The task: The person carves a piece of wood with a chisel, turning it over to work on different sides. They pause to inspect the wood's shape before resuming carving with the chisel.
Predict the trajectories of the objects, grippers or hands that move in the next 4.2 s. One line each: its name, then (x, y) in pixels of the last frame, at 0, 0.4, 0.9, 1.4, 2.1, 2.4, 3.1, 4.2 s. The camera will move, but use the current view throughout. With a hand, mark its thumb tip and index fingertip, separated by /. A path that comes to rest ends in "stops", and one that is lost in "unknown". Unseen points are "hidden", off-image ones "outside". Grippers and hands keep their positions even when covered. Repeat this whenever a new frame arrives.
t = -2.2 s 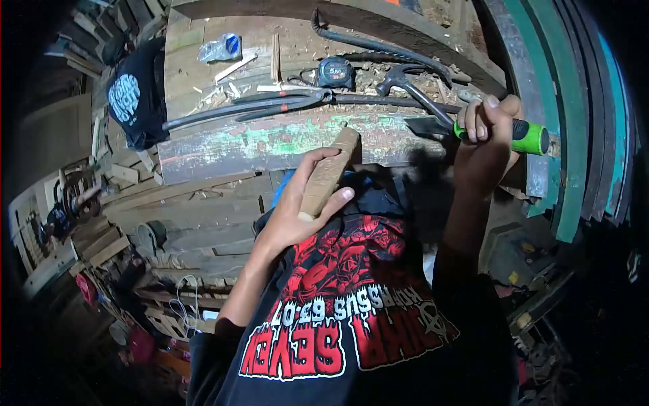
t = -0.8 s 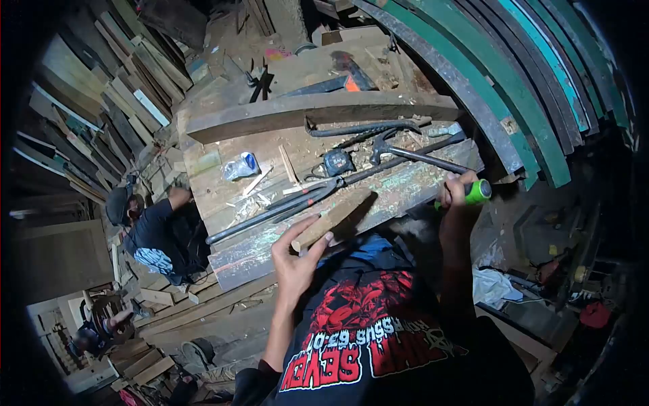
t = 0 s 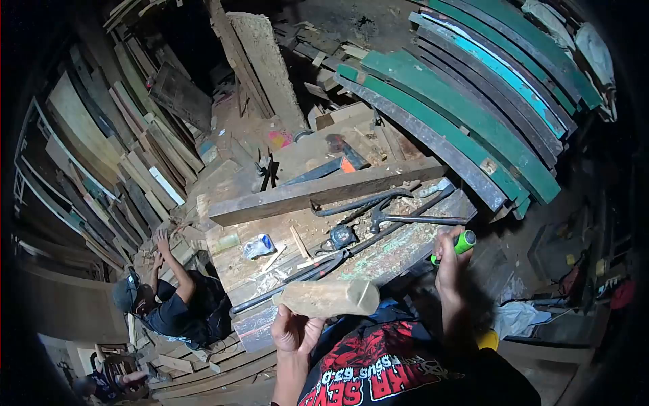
tapered piece of wood: (327, 298) (292, 304) (301, 294) (335, 302) (365, 298) stops
green-handled chisel: (446, 252) (443, 258) (433, 256) (436, 267) (393, 288) (423, 291) (412, 301) (382, 286)
left hand: (274, 304)/(298, 283) (264, 299)/(284, 287) (287, 290)/(311, 288) (339, 303)/(347, 305) (356, 294)/(375, 300) stops
right hand: (441, 231)/(447, 244) (439, 238)/(447, 247) (429, 236)/(437, 247) (440, 247)/(446, 260) (393, 284)/(404, 285) (402, 285)/(416, 292) (391, 287)/(389, 294) (377, 281)/(387, 292)

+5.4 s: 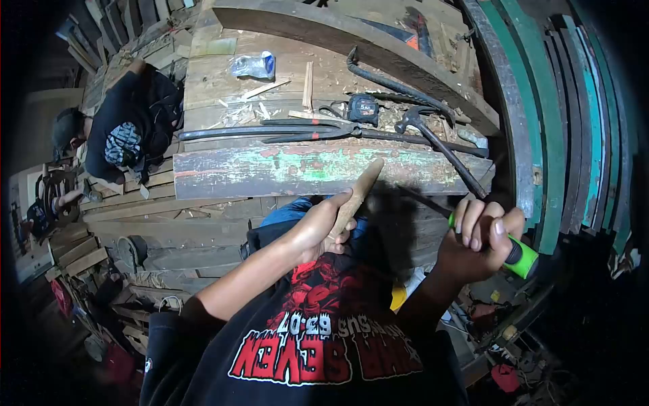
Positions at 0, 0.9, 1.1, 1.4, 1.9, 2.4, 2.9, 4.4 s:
tapered piece of wood: (355, 199) (398, 203) (405, 197) (406, 194) (410, 193) (411, 189) (401, 172) (368, 176)
green-handled chisel: (475, 231) (479, 222) (524, 244) (518, 215) (533, 226) (544, 211) (512, 195) (521, 219)
left hand: (349, 193)/(358, 209) (410, 230)/(406, 217) (418, 224)/(415, 212) (420, 220)/(417, 214) (422, 215)/(419, 211) (416, 206)/(416, 206) (392, 169)/(381, 159) (342, 129)/(342, 157)
right hand: (499, 224)/(496, 239) (474, 216)/(479, 223) (530, 242)/(523, 254) (527, 211)/(520, 225) (539, 224)/(534, 237) (557, 208)/(557, 210) (512, 181)/(507, 187) (532, 202)/(521, 222)

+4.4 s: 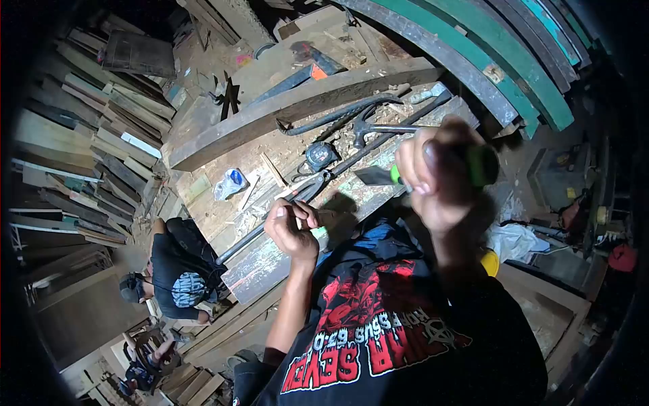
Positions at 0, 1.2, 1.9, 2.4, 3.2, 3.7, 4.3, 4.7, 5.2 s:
tapered piece of wood: (322, 218) (319, 235) (319, 237) (316, 236) (311, 240) stops
green-handled chisel: (421, 171) (359, 237) (359, 247) (364, 239) (348, 248) (351, 257) (364, 276) (374, 247) (380, 224)
left hand: (277, 207)/(298, 219) (316, 265)/(320, 275) (319, 263)/(323, 273) (319, 264)/(321, 272) (311, 271)/(313, 279) (324, 274)/(320, 282) (319, 272)/(317, 281) stops
right hand: (413, 148)/(430, 169) (376, 259)/(382, 256) (365, 282)/(376, 269) (357, 266)/(375, 256) (344, 282)/(368, 264) (346, 294)/(371, 282) (359, 320)/(387, 304) (391, 310)/(413, 282) (391, 256)/(408, 243)

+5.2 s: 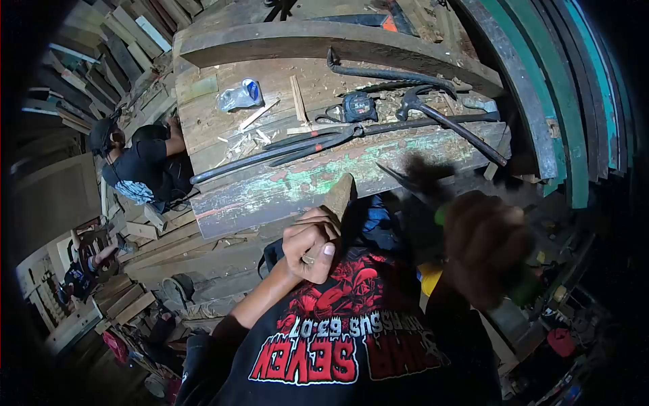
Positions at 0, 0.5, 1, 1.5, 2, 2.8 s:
green-handled chisel: (458, 228) (453, 243) (467, 222) (408, 202) (427, 202) (428, 211)
left hand: (334, 242)/(323, 251) (355, 265)/(338, 261) (355, 273)/(338, 262) (354, 272)/(337, 262) (355, 271)/(342, 261) (358, 273)/(343, 261)
right hand: (465, 272)/(475, 260) (443, 304)/(468, 290) (459, 268)/(478, 260) (403, 205)/(420, 214) (419, 221)/(437, 224) (424, 228)/(441, 232)

